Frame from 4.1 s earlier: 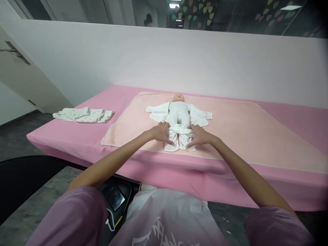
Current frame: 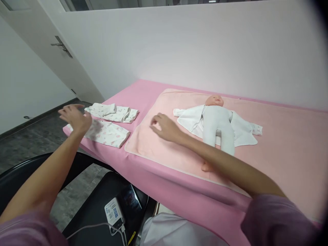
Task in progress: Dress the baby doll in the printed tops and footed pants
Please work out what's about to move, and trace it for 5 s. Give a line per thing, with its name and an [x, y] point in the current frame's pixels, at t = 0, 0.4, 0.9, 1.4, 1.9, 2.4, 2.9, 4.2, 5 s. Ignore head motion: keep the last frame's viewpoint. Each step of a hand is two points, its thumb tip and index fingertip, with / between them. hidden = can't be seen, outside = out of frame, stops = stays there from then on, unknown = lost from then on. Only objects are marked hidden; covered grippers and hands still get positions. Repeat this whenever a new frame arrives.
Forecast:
white baby top with pink print: [197, 121] [200, 120] [206, 114] [208, 121] [211, 121] [210, 118] [248, 126] [263, 116] [263, 116]
baby doll: [217, 122] [216, 128] [213, 126] [221, 125] [219, 124] [217, 123] [215, 127] [215, 119] [294, 131]
left hand: [102, 108]/[98, 112] [196, 120]/[192, 111] [198, 115]/[197, 109] [196, 114]/[196, 110] [206, 112]/[201, 108] [197, 104]/[188, 97] [233, 123]/[231, 118] [209, 110]/[206, 108] [263, 119]/[252, 117]
right hand: [152, 126]/[153, 125] [205, 113]/[204, 110] [199, 117]/[200, 110] [213, 111]/[217, 106] [211, 110]/[214, 105] [231, 120]/[228, 114] [236, 120]/[233, 117] [243, 122]/[242, 118] [317, 123]/[324, 123]

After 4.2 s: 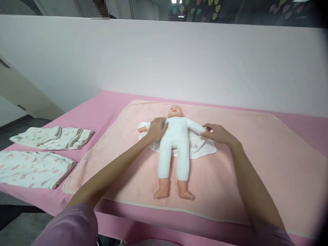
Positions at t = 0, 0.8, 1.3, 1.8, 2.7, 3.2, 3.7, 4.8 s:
white baby top with pink print: [196, 143] [196, 143] [196, 143] [198, 136] [171, 136] [172, 143] [175, 151] [169, 144]
baby doll: [176, 133] [244, 137] [276, 144] stops
left hand: [169, 124]/[168, 121] [218, 129]/[209, 126] [249, 133]/[240, 129] [203, 146]/[202, 143] [163, 151]/[165, 146] [151, 160]/[155, 156] [173, 131]/[168, 128] [171, 94]/[163, 97]
right hand: [201, 134]/[201, 129] [259, 128]/[264, 126] [293, 130]/[299, 138] unknown

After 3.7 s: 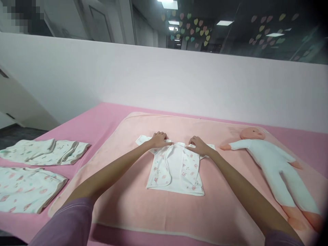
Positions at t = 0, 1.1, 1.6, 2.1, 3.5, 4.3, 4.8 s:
white baby top with pink print: [176, 166] [178, 167] outside outside hidden hidden hidden
left hand: [172, 143]/[167, 140] [173, 114]/[165, 115] [181, 117]/[159, 118] [185, 137]/[165, 139] unknown
right hand: [186, 147]/[190, 145] [203, 136]/[208, 136] [260, 134]/[256, 139] [229, 142]/[239, 155] unknown

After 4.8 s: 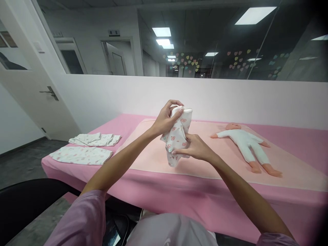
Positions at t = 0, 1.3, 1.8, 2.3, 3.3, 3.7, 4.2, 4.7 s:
white baby top with pink print: [177, 135] [174, 141] [171, 137] [170, 128] [173, 141] [181, 139] stops
left hand: [186, 109]/[182, 107] [183, 108]/[184, 107] [167, 106]/[168, 106] [182, 110]/[179, 103] [189, 107]/[185, 107] [181, 106]/[178, 108] [178, 111]/[177, 112] [185, 115]/[183, 115]
right hand: [174, 151]/[175, 143] [172, 153]/[166, 141] [176, 152]/[170, 147] [176, 139]/[181, 125] [176, 123]/[179, 125] [196, 115]/[199, 122] [194, 122]/[202, 130] [193, 120]/[198, 132]

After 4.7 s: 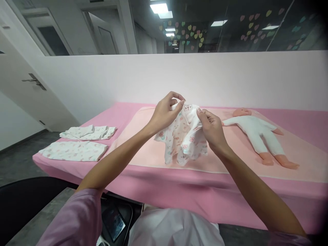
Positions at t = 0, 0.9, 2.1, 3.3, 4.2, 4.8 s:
white baby top with pink print: [183, 135] [186, 120] hidden [78, 149] stops
white baby top with green print: [80, 131] [80, 131] [80, 131] [89, 121] [197, 117] [182, 133]
left hand: [186, 101]/[184, 102] [200, 95]/[197, 86] unknown
right hand: [197, 109]/[203, 124] [188, 107]/[198, 95] unknown

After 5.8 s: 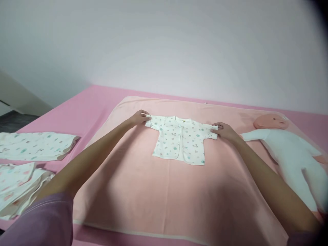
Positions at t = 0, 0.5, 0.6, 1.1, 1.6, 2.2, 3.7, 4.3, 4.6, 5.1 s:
left hand: [153, 120]/[149, 117] [182, 132]/[177, 131] [184, 135]/[178, 133] [183, 127]/[177, 129] [178, 127]/[174, 128] [183, 127]/[177, 129] [155, 129]/[152, 127] [144, 138]/[142, 137] [152, 170]/[159, 151] [156, 153]/[160, 148]
right hand: [211, 130]/[212, 126] [174, 152]/[181, 154] [175, 151]/[180, 154] [178, 156]/[181, 157] [178, 155]/[181, 156] [179, 152]/[184, 156] [159, 149]/[152, 145] [160, 147]/[161, 134] [163, 129]/[168, 119] [170, 129]/[171, 121]

